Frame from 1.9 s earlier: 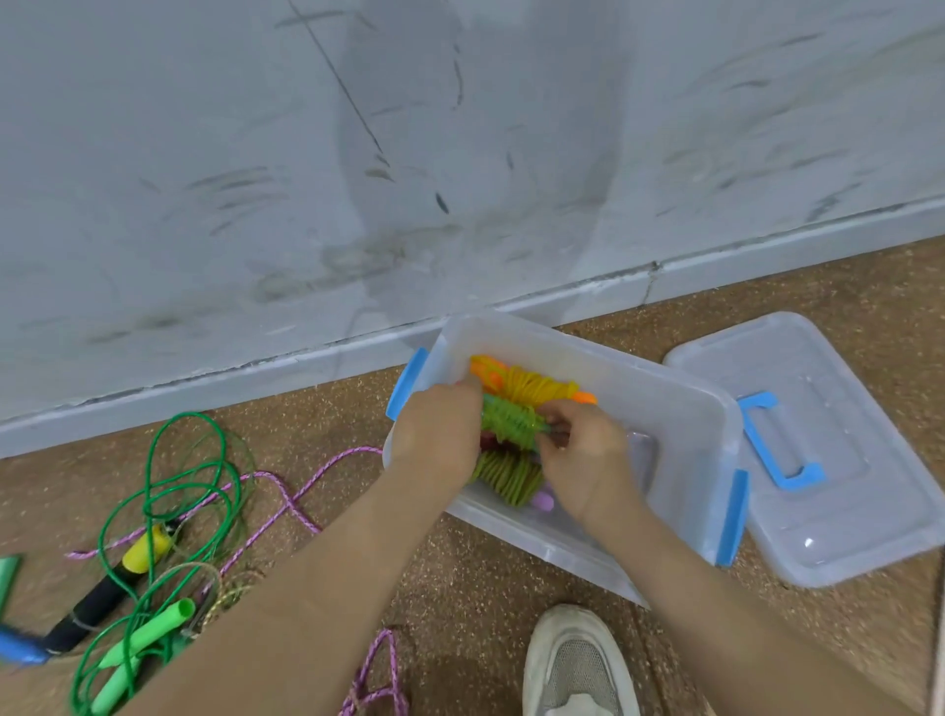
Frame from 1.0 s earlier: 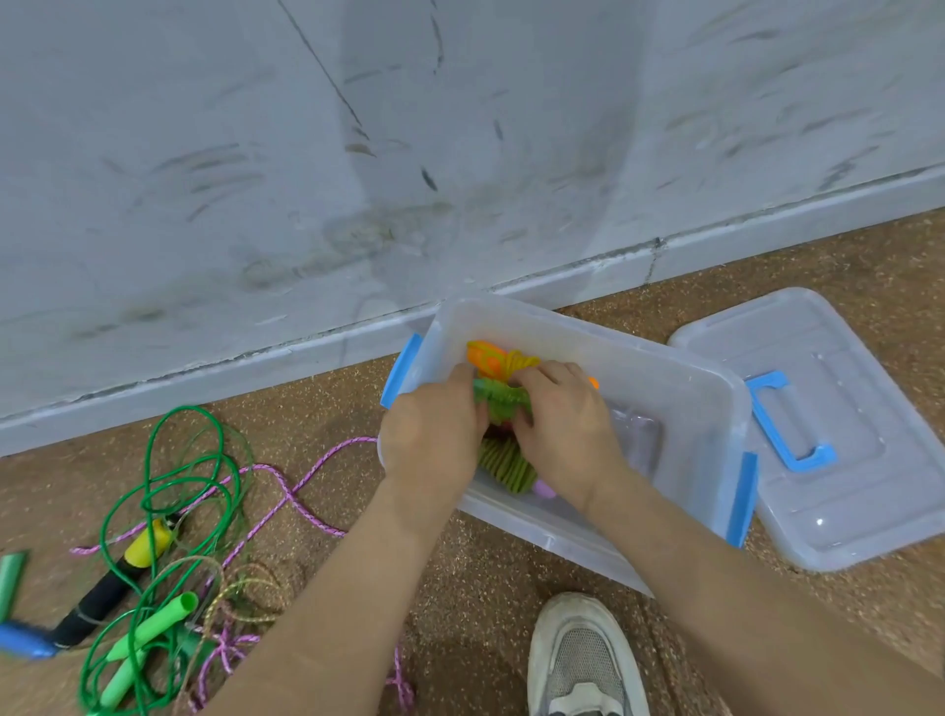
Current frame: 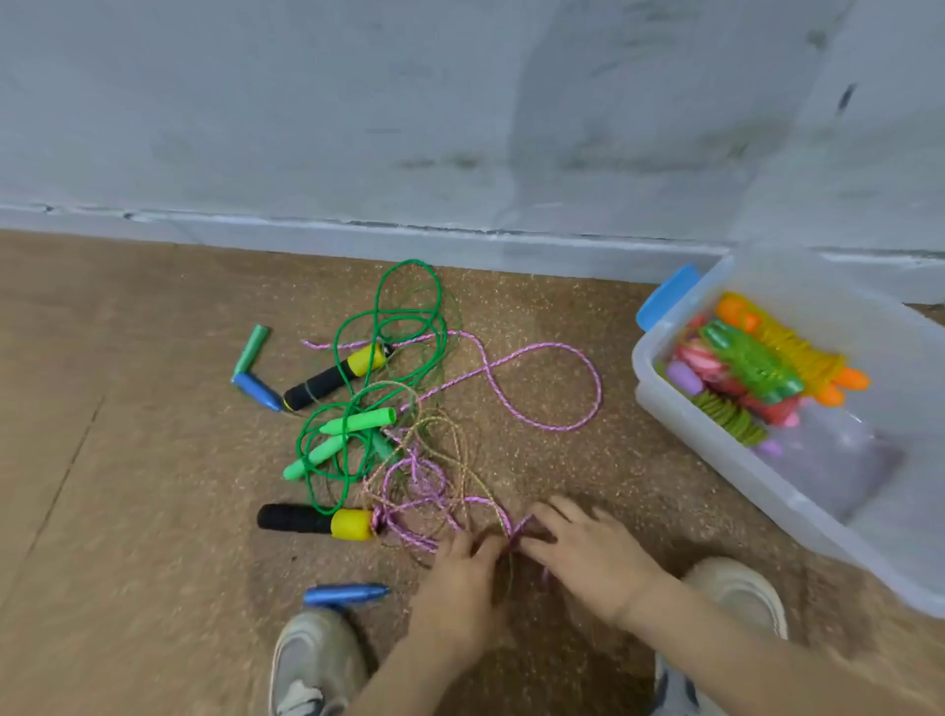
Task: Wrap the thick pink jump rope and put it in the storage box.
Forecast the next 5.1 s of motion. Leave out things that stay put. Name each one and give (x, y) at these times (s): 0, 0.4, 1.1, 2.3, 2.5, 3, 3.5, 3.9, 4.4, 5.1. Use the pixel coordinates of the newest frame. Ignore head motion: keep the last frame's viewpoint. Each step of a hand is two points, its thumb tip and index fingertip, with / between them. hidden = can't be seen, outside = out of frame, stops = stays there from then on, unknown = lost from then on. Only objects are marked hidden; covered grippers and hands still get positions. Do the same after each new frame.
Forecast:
pink jump rope with black and yellow handles: (413, 480) (301, 527) hidden hidden hidden hidden hidden hidden hidden hidden
left hand: (505, 602)/(512, 549) (509, 498)/(508, 493) unknown
right hand: (547, 564)/(529, 556) (452, 404)/(447, 432) unknown

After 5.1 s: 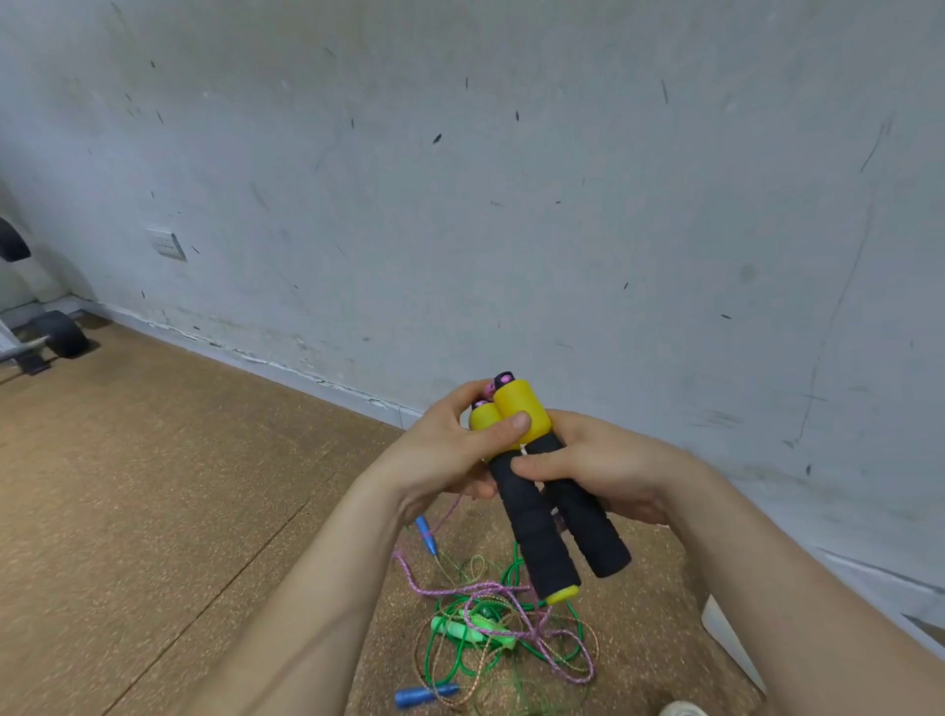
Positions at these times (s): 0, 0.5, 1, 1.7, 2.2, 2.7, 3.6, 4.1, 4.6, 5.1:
pink jump rope with black and yellow handles: (534, 472) (522, 451) (566, 431) (549, 486) (529, 546) (562, 452) (524, 525) (501, 481) (540, 433) (515, 511)
left hand: (532, 418)/(519, 397) (536, 401)/(510, 388) (516, 374)/(534, 410) (543, 514)/(541, 499) (532, 519)/(527, 498) (509, 440)/(520, 449) (525, 480)/(533, 464) (467, 437)/(475, 455) (509, 508)/(519, 478) (526, 496)/(519, 476)
right hand: (509, 465)/(492, 454) (485, 499)/(514, 447) (572, 483)/(528, 450) (575, 506)/(567, 466) (584, 566)/(534, 518) (589, 523)/(550, 469) (566, 527)/(533, 489) (541, 502)/(538, 459) (578, 451)/(590, 431) (590, 508)/(577, 497)

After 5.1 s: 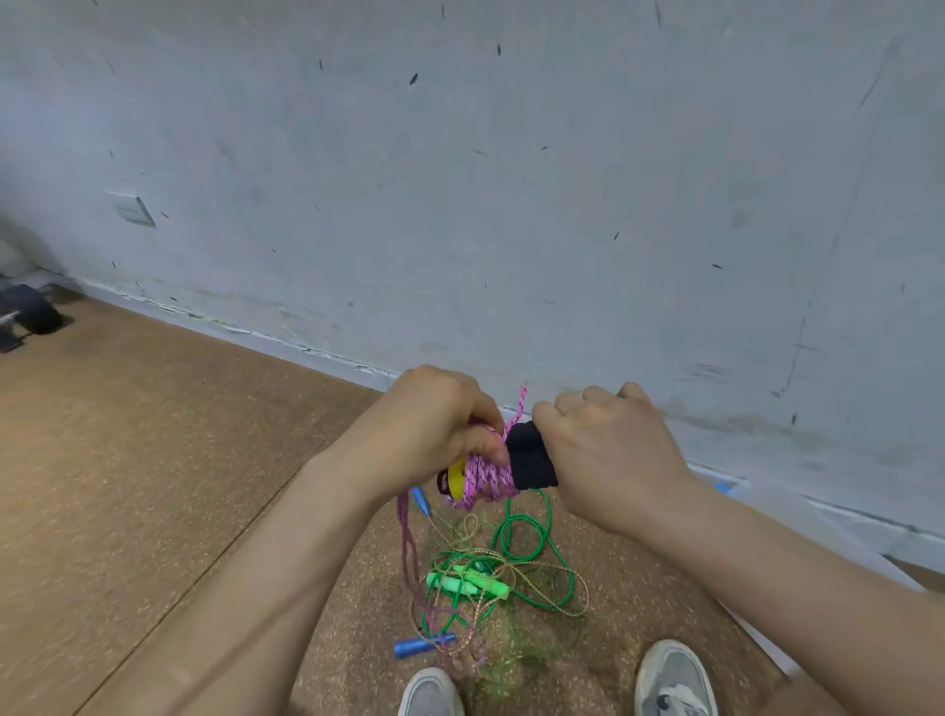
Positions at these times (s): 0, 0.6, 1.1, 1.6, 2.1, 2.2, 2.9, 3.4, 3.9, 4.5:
pink jump rope with black and yellow handles: (503, 464) (486, 476) (542, 355) (510, 452) (468, 478) (465, 471) (536, 410) (470, 479) (531, 371) (476, 478)
left hand: (514, 448)/(507, 429) (507, 414)/(494, 432) (543, 425)/(529, 441) (511, 441)/(493, 441) (479, 418)/(485, 422) (470, 414)/(474, 417) (548, 422)/(526, 409) (486, 420)/(489, 421) (518, 472)/(515, 467) (500, 456)/(496, 432)
right hand: (580, 459)/(566, 448) (548, 473)/(493, 385) (582, 379)/(591, 355) (583, 440)/(567, 443) (542, 463)/(518, 433) (540, 465)/(522, 426) (582, 410)/(573, 394) (534, 453)/(509, 421) (557, 409)/(582, 374) (502, 532)/(518, 445)

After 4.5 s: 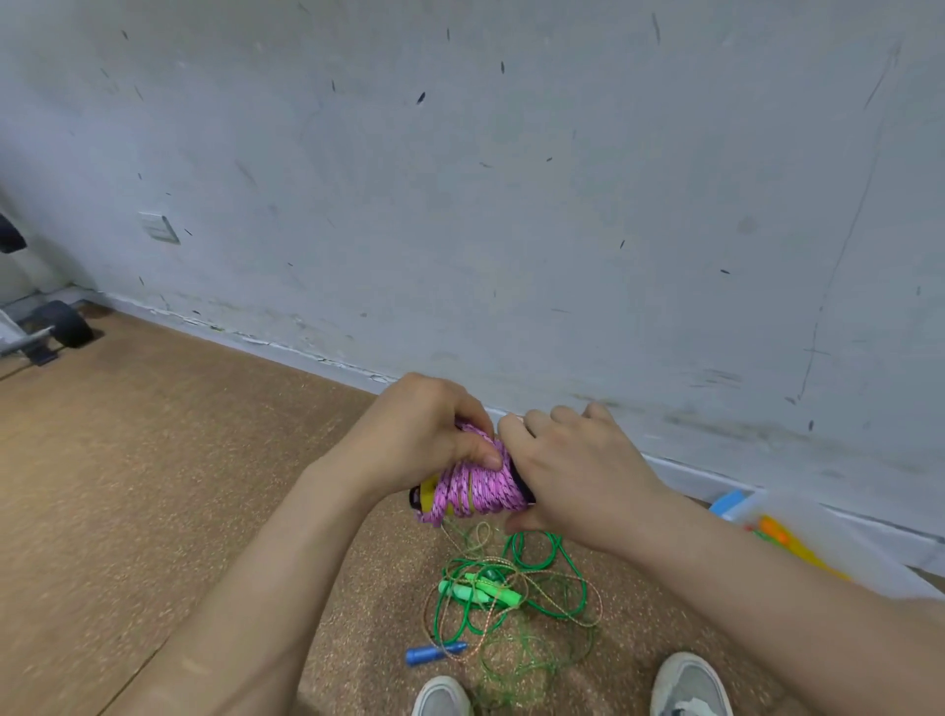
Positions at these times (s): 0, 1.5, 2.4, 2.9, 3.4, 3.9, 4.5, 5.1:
pink jump rope with black and yellow handles: (480, 483) (499, 423) (509, 448) (512, 428) (516, 423) (515, 392) (524, 375) (500, 382)
left hand: (502, 461)/(499, 438) (443, 369)/(448, 357) (430, 400)/(456, 389) (462, 384)/(462, 382) (477, 373)/(458, 354) (494, 351)/(479, 389) (505, 382)/(498, 400) (515, 358)/(472, 390)
right hand: (506, 537)/(522, 450) (509, 403)/(486, 385) (516, 414)/(494, 441) (508, 395)/(495, 423) (514, 392)/(503, 426) (500, 383)/(501, 366) (512, 394)/(547, 331) (562, 455)/(548, 368)

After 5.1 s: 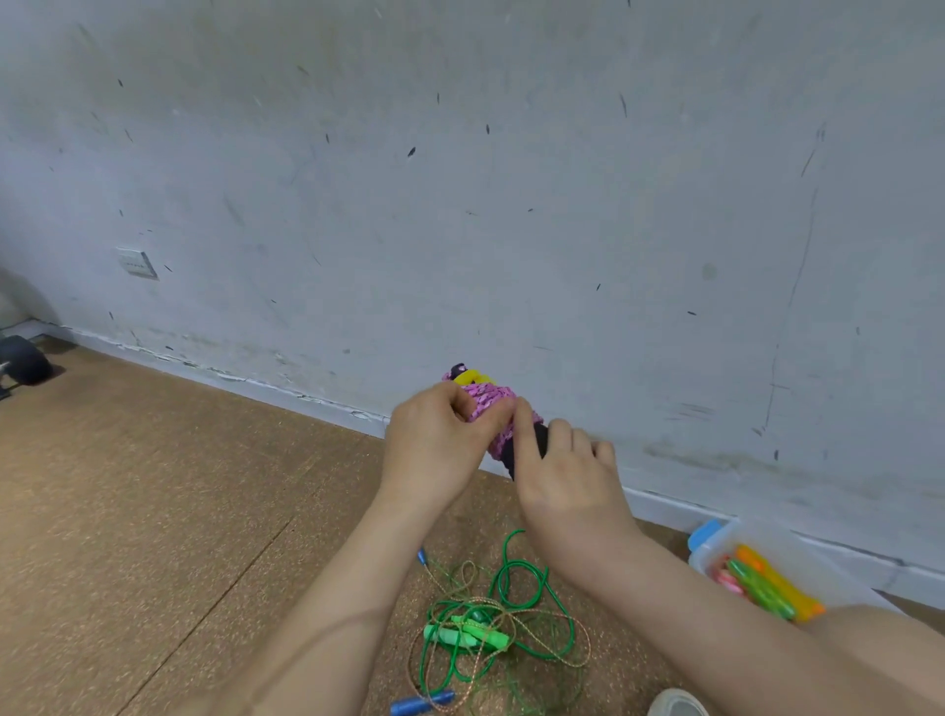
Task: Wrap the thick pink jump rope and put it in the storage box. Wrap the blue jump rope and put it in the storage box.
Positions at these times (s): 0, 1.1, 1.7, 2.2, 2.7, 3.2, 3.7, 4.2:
pink jump rope with black and yellow handles: (498, 418) (631, 395) (817, 562) (750, 611) (746, 621) (754, 628) (753, 601) (753, 601)
left hand: (510, 394)/(469, 426) (691, 379)/(647, 366) (854, 545)/(840, 556) (755, 574)/(761, 556) (742, 570)/(741, 560) (746, 586)/(753, 576) (601, 597)/(617, 594) (505, 675)/(494, 638)
right hand: (554, 486)/(539, 403) (700, 423)/(674, 379) (843, 590)/(830, 528) (760, 623)/(751, 588) (778, 614)/(782, 602) (770, 605)/(770, 609) (663, 563)/(651, 561) (553, 678)/(518, 656)

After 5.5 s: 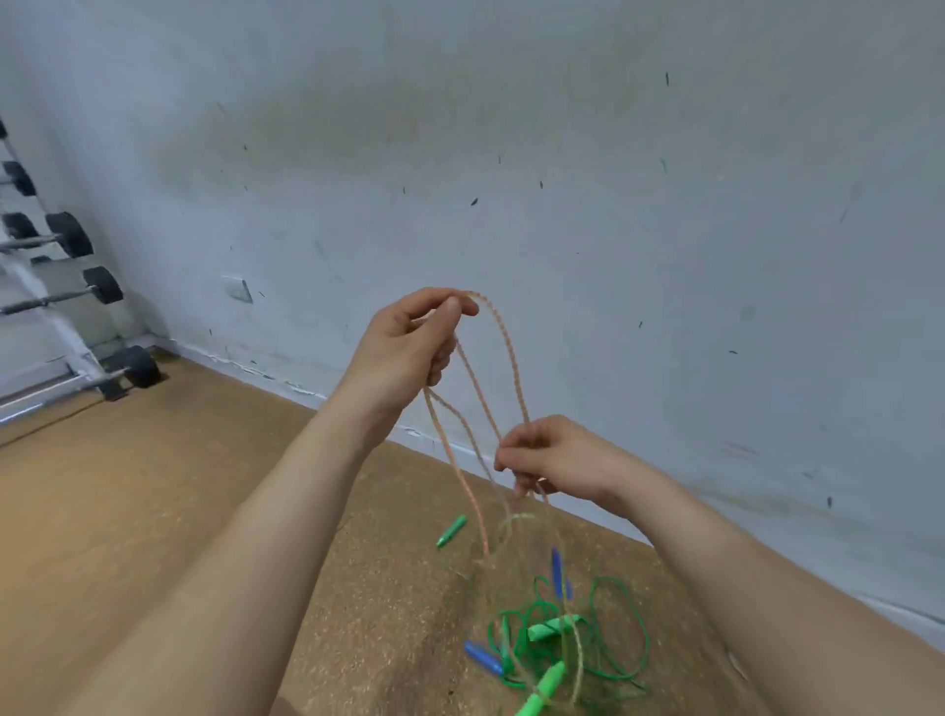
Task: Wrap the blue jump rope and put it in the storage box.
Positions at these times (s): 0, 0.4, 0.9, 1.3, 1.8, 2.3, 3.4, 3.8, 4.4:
tan jump rope with blue handles: (495, 428) (532, 451) (496, 444) (441, 470) (443, 457) (510, 473) (500, 401) (527, 444) (522, 562)
left hand: (456, 304)/(477, 315) (402, 387)/(403, 410) (410, 396)/(413, 413) (416, 415)/(416, 436) (305, 455)/(325, 438) (522, 555)/(520, 555) (443, 273)/(446, 286) (458, 385)/(471, 432) (464, 464)/(482, 475)
right hand: (501, 457)/(499, 472) (569, 397)/(570, 428) (592, 436)/(598, 416) (452, 494)/(461, 494) (474, 414)/(471, 460) (518, 363)/(516, 342) (443, 489)/(447, 489) (537, 405)/(538, 413) (533, 442)/(475, 515)

